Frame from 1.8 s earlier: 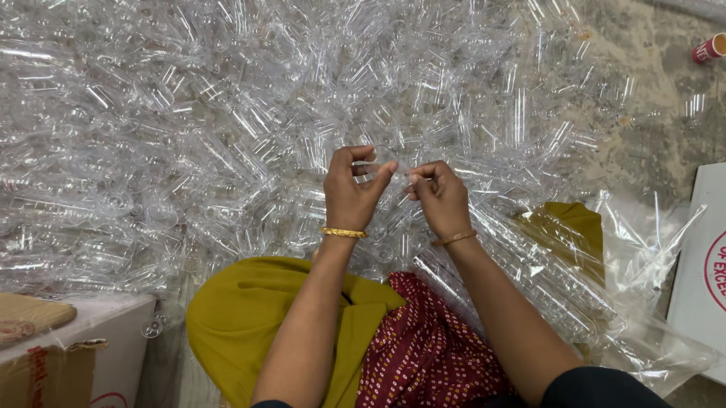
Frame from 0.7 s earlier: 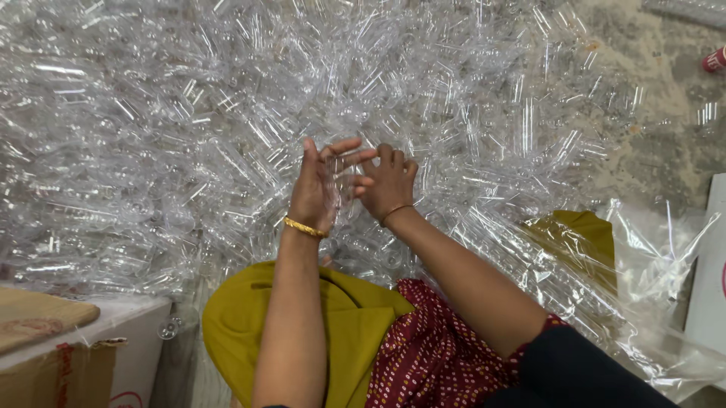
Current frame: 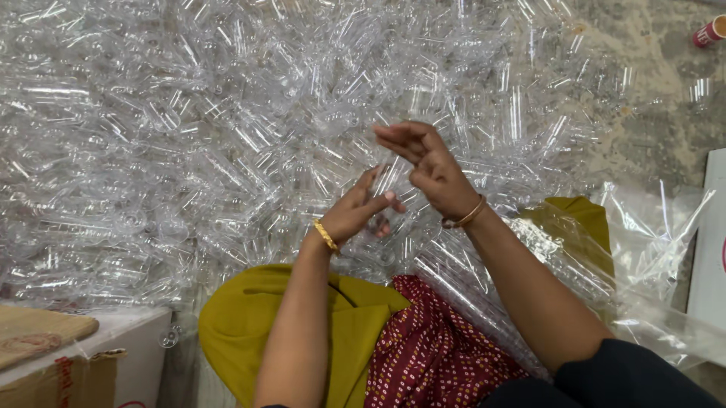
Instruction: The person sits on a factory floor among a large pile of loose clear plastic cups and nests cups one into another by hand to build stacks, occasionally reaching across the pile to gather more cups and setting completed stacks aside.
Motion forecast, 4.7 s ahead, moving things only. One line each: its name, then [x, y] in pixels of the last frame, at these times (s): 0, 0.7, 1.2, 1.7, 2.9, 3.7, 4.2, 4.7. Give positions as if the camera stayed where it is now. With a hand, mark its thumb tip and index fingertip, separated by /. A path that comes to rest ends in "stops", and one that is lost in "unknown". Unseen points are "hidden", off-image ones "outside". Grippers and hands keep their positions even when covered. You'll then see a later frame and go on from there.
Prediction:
stack of nested clear plastic cups: [388, 179] [369, 166] [413, 162] [374, 123] [342, 151] [349, 157] [355, 168] [409, 158]
left hand: [388, 195]/[380, 168] [365, 194]/[359, 149] [386, 206]/[385, 160] [371, 181]/[350, 141] [323, 150]/[326, 154] [316, 148]/[326, 128] [317, 145]/[311, 122] [315, 152]/[302, 120]
right hand: [412, 168]/[398, 126] [464, 184]/[468, 155] [449, 141]/[450, 113] [479, 168]/[490, 131] [366, 236]/[381, 199] [375, 236]/[386, 200] [392, 243]/[398, 209] [414, 221]/[420, 189]

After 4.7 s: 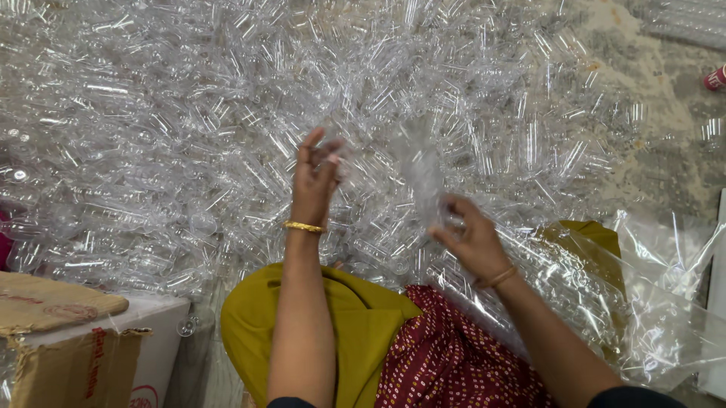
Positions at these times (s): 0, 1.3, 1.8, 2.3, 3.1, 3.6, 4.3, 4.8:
stack of nested clear plastic cups: [425, 172] [403, 119] [399, 118] [394, 123] [377, 153] [372, 164] [376, 169] [385, 160]
left hand: [337, 160]/[327, 130] [403, 196]/[393, 148] [404, 193]/[392, 143] [403, 192]/[388, 145] [355, 167]/[352, 138] [343, 158]/[357, 141] [360, 163]/[365, 147] [375, 168]/[376, 148]
right hand: [426, 233]/[434, 203] [427, 204]/[418, 190] [425, 206]/[423, 201] [426, 202]/[425, 202] [400, 232]/[410, 200] [390, 245]/[403, 209] [394, 245]/[406, 210] [400, 238]/[412, 207]

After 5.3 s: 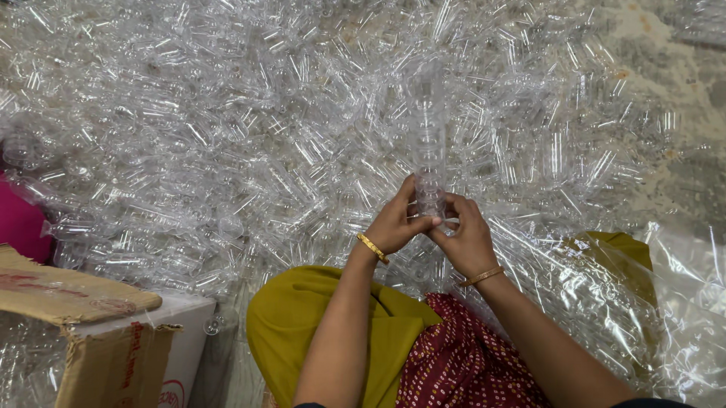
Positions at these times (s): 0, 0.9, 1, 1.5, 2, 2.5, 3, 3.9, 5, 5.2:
stack of nested clear plastic cups: [428, 142] [444, 138] [441, 135] [439, 133] [434, 122] [439, 130] [448, 137] [463, 139] [460, 115] [513, 108]
left hand: [437, 220]/[421, 171] [439, 219]/[426, 169] [439, 215]/[423, 165] [440, 207]/[418, 157] [427, 198]/[409, 159] [426, 201]/[411, 162] [428, 207]/[416, 166] [434, 211]/[430, 170] [434, 191]/[437, 164] [465, 214]/[475, 204]
right hand: [426, 228]/[442, 197] [430, 223]/[445, 193] [430, 220]/[445, 190] [430, 215]/[444, 188] [433, 210]/[443, 184] [433, 210]/[433, 185] [452, 184]/[467, 141] [437, 217]/[450, 182] [454, 217]/[471, 182] [493, 205]/[521, 175]

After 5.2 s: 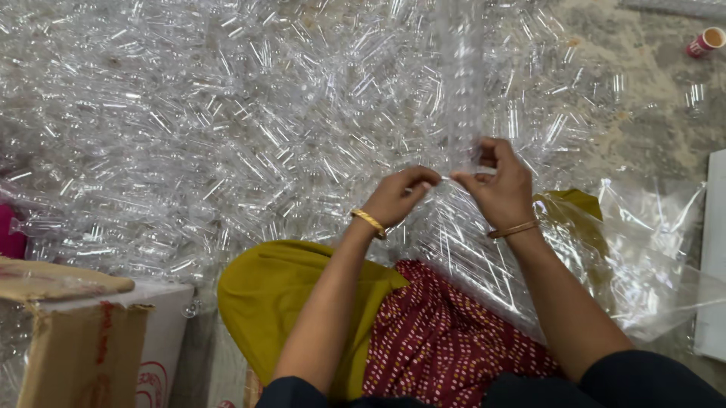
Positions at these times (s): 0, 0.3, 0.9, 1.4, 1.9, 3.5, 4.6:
stack of nested clear plastic cups: [463, 79] [488, 85] [519, 88] outside [648, 316] hidden hidden
clear plastic bag filled with cup stacks: [522, 258] [522, 258] [522, 258] [522, 258] [533, 252] [717, 253] [539, 313]
left hand: [428, 186]/[438, 176] [458, 190]/[467, 180] [476, 207]/[483, 206] [647, 304]/[656, 289] [648, 223]/[656, 215] unknown
right hand: [453, 174]/[477, 144] [472, 171]/[507, 142] [493, 175]/[533, 146] [681, 249]/outside [678, 370]/[718, 360] outside [559, 351]/[578, 343]

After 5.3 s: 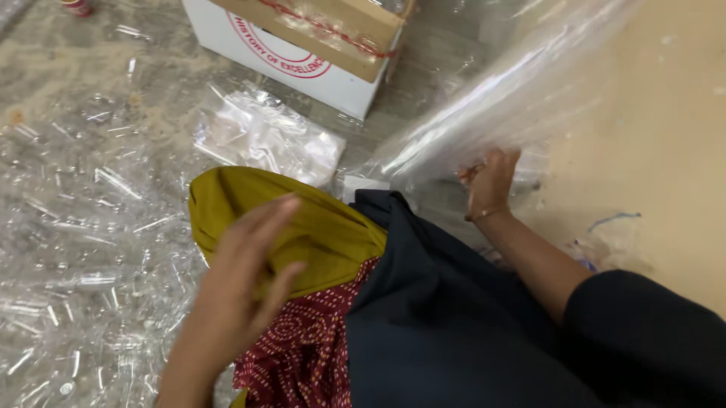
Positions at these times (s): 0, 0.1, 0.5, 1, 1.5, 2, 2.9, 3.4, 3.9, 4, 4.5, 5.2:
clear plastic bag filled with cup stacks: [499, 102] [503, 117] [502, 127] [477, 139] hidden hidden hidden hidden hidden hidden hidden hidden
empty clear plastic bag: [270, 138] [270, 138] [270, 138] [270, 138] [270, 138] [270, 138] [262, 121] [303, 109] [160, 344] [166, 340] [179, 329] [148, 359]
left hand: [294, 272]/[282, 212] [247, 278]/[233, 228] [206, 288]/[198, 253] [62, 394]/[22, 373] outside outside outside outside outside/[125, 407] [150, 403]/[140, 402] [160, 406]/[155, 400] outside
right hand: [487, 144]/[486, 142] [490, 148]/[478, 155] [510, 140]/[503, 157] [372, 179]/[375, 176] [193, 261]/[183, 259] [191, 249]/[185, 248] [267, 82]/[267, 86] [266, 41]/[254, 58] [112, 366]/[121, 370] [130, 356]/[128, 348] [166, 394]/[141, 396] [134, 212]/[129, 223]

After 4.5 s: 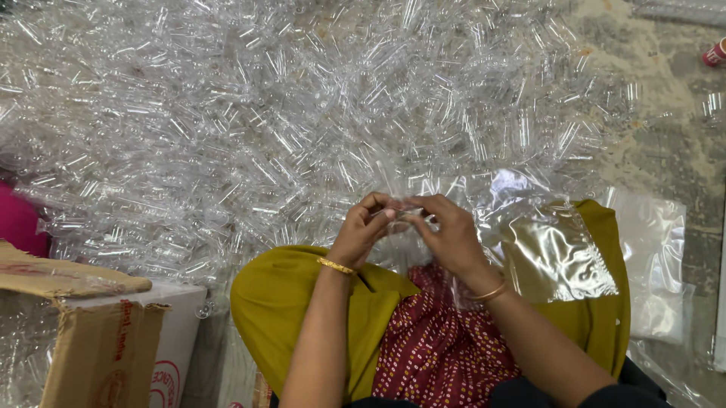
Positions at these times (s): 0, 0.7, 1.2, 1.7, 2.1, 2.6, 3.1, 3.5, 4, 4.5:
empty clear plastic bag: [505, 238] [461, 213] [462, 174] [506, 114] [367, 139] [369, 160] [377, 185] [369, 188] [353, 188] [373, 189]
left hand: [391, 215]/[390, 209] [314, 324]/[331, 321] [267, 180]/[281, 179] [375, 142]/[394, 120] [368, 193]/[369, 157] [388, 237]/[410, 221] [428, 282]/[413, 280] [413, 273]/[403, 270] [418, 178]/[405, 163] [420, 162]/[407, 149]
right hand: [407, 220]/[404, 203] [559, 164]/[547, 163] [565, 93]/[554, 83] [655, 113]/[642, 113] [447, 196]/[444, 191] [482, 167]/[479, 174] [470, 175]/[461, 172] [463, 180]/[467, 190] [440, 164]/[445, 182] [446, 154]/[449, 166]

